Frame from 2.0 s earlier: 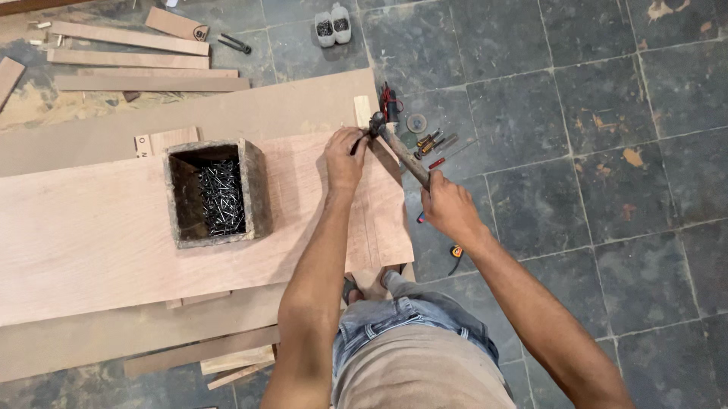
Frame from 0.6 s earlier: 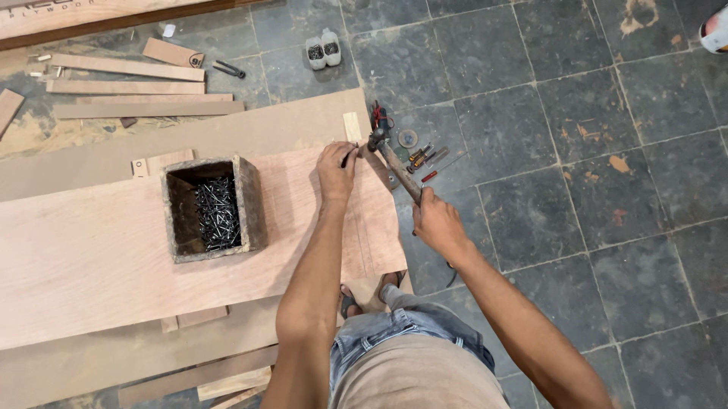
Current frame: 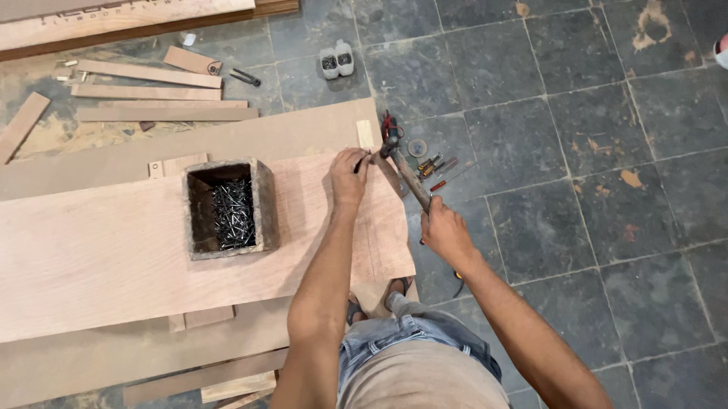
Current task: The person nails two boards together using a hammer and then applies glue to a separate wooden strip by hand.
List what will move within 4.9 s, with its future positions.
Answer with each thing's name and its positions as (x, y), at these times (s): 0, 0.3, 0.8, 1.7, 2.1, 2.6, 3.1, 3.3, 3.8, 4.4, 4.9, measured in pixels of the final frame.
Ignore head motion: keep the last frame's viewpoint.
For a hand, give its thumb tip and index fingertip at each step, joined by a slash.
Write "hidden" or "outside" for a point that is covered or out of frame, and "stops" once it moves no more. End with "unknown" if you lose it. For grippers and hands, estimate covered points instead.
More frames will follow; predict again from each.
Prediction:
ball-peen hammer with wooden handle: (411, 178) (409, 181) (410, 180) (410, 173) (405, 168) (408, 167) (404, 167) (436, 161) (463, 168) (410, 173) (405, 179)
left hand: (368, 157)/(364, 154) (366, 159)/(363, 157) (367, 158)/(363, 156) (366, 158)/(364, 152) (363, 163)/(364, 152) (364, 162)/(366, 153) (367, 159)/(365, 153) (368, 159)/(366, 155) (351, 171)/(348, 151) (355, 195)/(353, 171) (354, 203)/(350, 180)
right hand: (423, 213)/(435, 209) (423, 216)/(434, 211) (422, 215)/(433, 210) (423, 207)/(435, 199) (418, 198)/(431, 191) (423, 198)/(435, 189) (420, 200)/(432, 189) (436, 199)/(448, 181) (444, 197)/(461, 186) (421, 201)/(434, 196) (417, 208)/(430, 200)

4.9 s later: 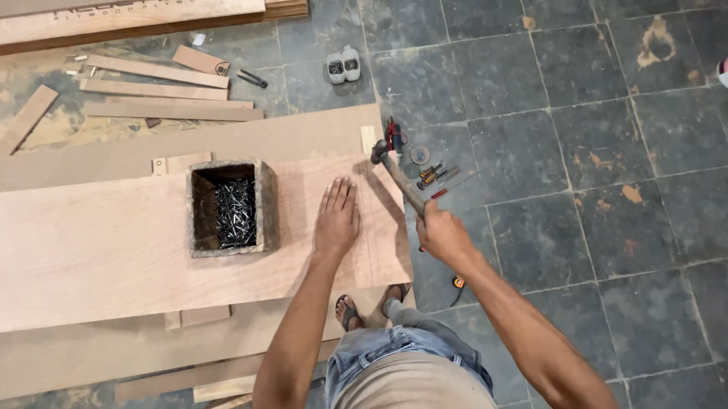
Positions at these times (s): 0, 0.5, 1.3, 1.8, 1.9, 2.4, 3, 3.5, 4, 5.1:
ball-peen hammer with wooden handle: (406, 185) (407, 177) (404, 183) (407, 177) (463, 189) (409, 180) (406, 188) (409, 205) (402, 232) (422, 249)
left hand: (355, 207)/(352, 184) (355, 208)/(350, 182) (354, 207)/(350, 182) (352, 207)/(338, 178) (354, 208)/(351, 184) (357, 209)/(351, 186) (354, 210)/(351, 187) (235, 198)/(228, 191) (237, 208)/(240, 206) (256, 229)/(254, 222)
right hand: (417, 215)/(430, 208) (420, 210)/(433, 202) (416, 214)/(426, 206) (414, 214)/(424, 206) (438, 217)/(446, 210) (411, 216)/(426, 203) (418, 218)/(428, 207) (408, 226)/(415, 220) (395, 246)/(401, 244) (417, 267)/(420, 268)

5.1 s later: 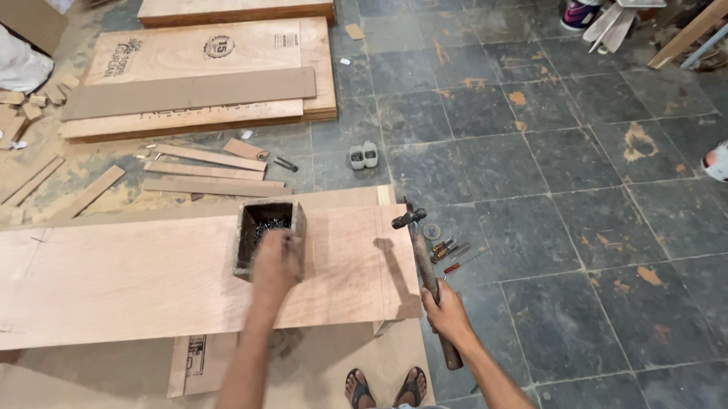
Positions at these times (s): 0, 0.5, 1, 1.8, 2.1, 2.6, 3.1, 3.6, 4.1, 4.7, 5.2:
ball-peen hammer with wooden handle: (428, 275) (444, 302) (459, 318) (438, 328) (455, 334) (447, 336) (444, 338) (441, 337) (431, 341) (446, 329) (469, 329)
small metal nail: hidden (383, 280) (397, 300) (398, 303) stops
left hand: (292, 242)/(291, 236) (380, 284)/(378, 280) (393, 305)/(394, 299) (398, 308)/(395, 300) (398, 309)/(396, 302) (398, 309)/(395, 303) (367, 311)/(370, 298) (365, 320)/(371, 296) stops
right hand: (424, 290)/(427, 293) (440, 323)/(442, 325) (458, 344)/(463, 348) (460, 364)/(470, 350) (466, 372)/(473, 350) (457, 370)/(468, 352) (457, 371)/(468, 348) (459, 376)/(470, 351) (452, 376)/(461, 358) (460, 372)/(468, 356) (474, 375)/(481, 362)

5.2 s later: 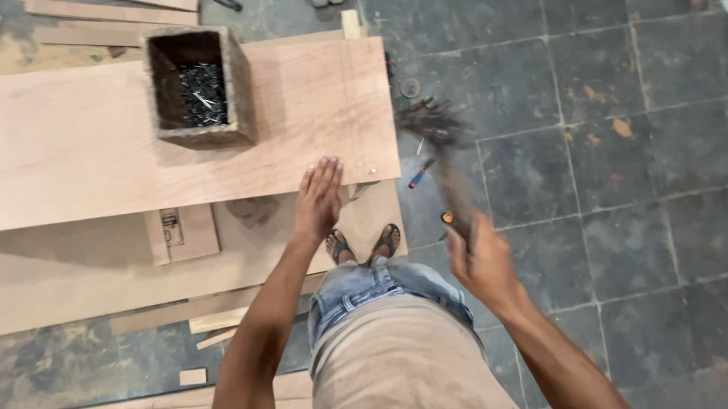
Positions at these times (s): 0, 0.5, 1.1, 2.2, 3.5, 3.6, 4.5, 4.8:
ball-peen hammer with wooden handle: (453, 191) (467, 210) (435, 218) (418, 186) (408, 181) (419, 189) (408, 181) (406, 183)
left hand: (335, 190)/(342, 162) (332, 190)/(340, 161) (327, 210)/(333, 180) (328, 208)/(334, 179) (323, 210)/(330, 180) (324, 208)/(330, 178) (217, 105)/(199, 96) (200, 94)/(198, 90)
right hand: (454, 236)/(464, 223) (456, 239)/(467, 227) (433, 238)/(445, 220) (430, 235)/(440, 217) (422, 216)/(436, 206) (429, 226)/(438, 211) (405, 203)/(411, 208) (405, 205)/(411, 211)

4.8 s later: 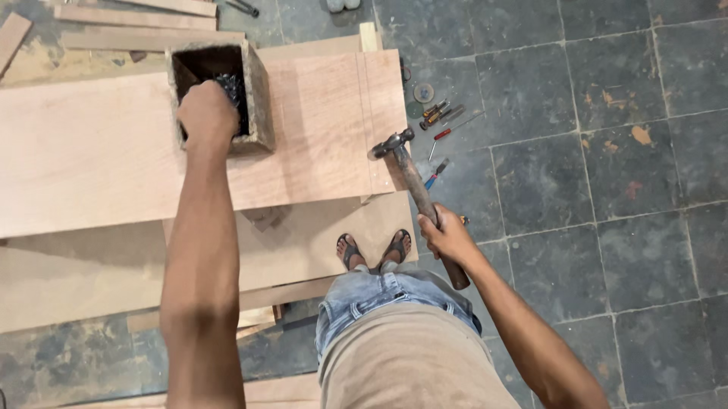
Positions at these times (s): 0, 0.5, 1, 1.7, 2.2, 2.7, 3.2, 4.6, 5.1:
ball-peen hammer with wooden handle: (420, 195) (437, 186) (440, 182) (452, 165) (444, 117) (429, 125) (421, 141) (419, 144) (415, 138)
small metal nail: hidden (355, 115) (376, 104) (383, 104) (383, 107) (381, 110) stops
left hand: (220, 105)/(219, 101) (347, 117)/(352, 113) (369, 117)/(368, 112) (380, 113)/(378, 110) (380, 116)/(377, 111) (381, 120)/(376, 113) (380, 121)/(378, 114) (352, 154)/(351, 129) (351, 151)/(350, 127)
right hand: (419, 218)/(424, 223) (431, 204)/(434, 211) (433, 202)/(437, 209) (446, 187)/(448, 192) (459, 160)/(470, 146) (444, 163)/(458, 150) (441, 173)/(453, 165) (444, 168)/(449, 151) (427, 176)/(438, 163)

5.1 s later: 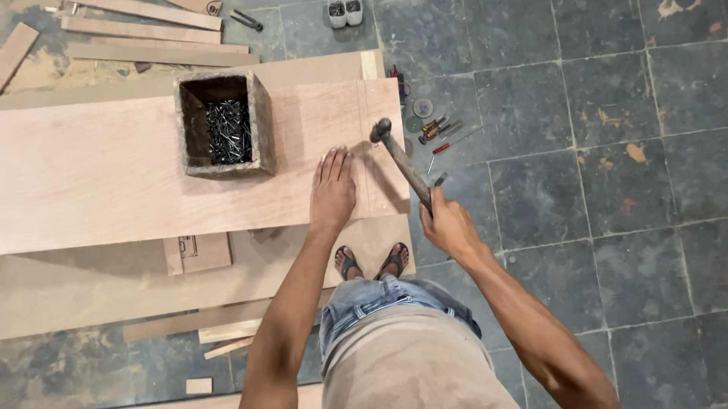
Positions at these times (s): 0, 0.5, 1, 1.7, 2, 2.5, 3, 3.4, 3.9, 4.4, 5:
ball-peen hammer with wooden handle: (411, 173) (409, 179) (420, 181) (413, 180) (479, 196) (433, 189) (413, 187) (415, 187) (415, 183) (418, 159) (411, 169)
small metal nail: hidden hidden hidden (296, 177) (317, 169) (330, 166) (362, 145) (366, 144) stops
left hand: (349, 182)/(348, 159) (244, 125)/(234, 114) (229, 141)/(223, 138) (285, 157)/(285, 166) (318, 176)/(318, 172) (330, 172)/(328, 167) (362, 150)/(358, 145) (365, 148)/(362, 144) (365, 149)/(361, 145) (365, 152)/(362, 148) (365, 155)/(362, 147)
right hand: (422, 209)/(432, 197) (417, 217)/(429, 206) (428, 224)/(437, 208) (421, 212)/(431, 201) (442, 213)/(442, 210) (430, 207)/(435, 202) (414, 211)/(426, 202) (415, 211)/(425, 201) (417, 209)/(425, 197) (432, 200)/(442, 187) (426, 202)/(438, 189)

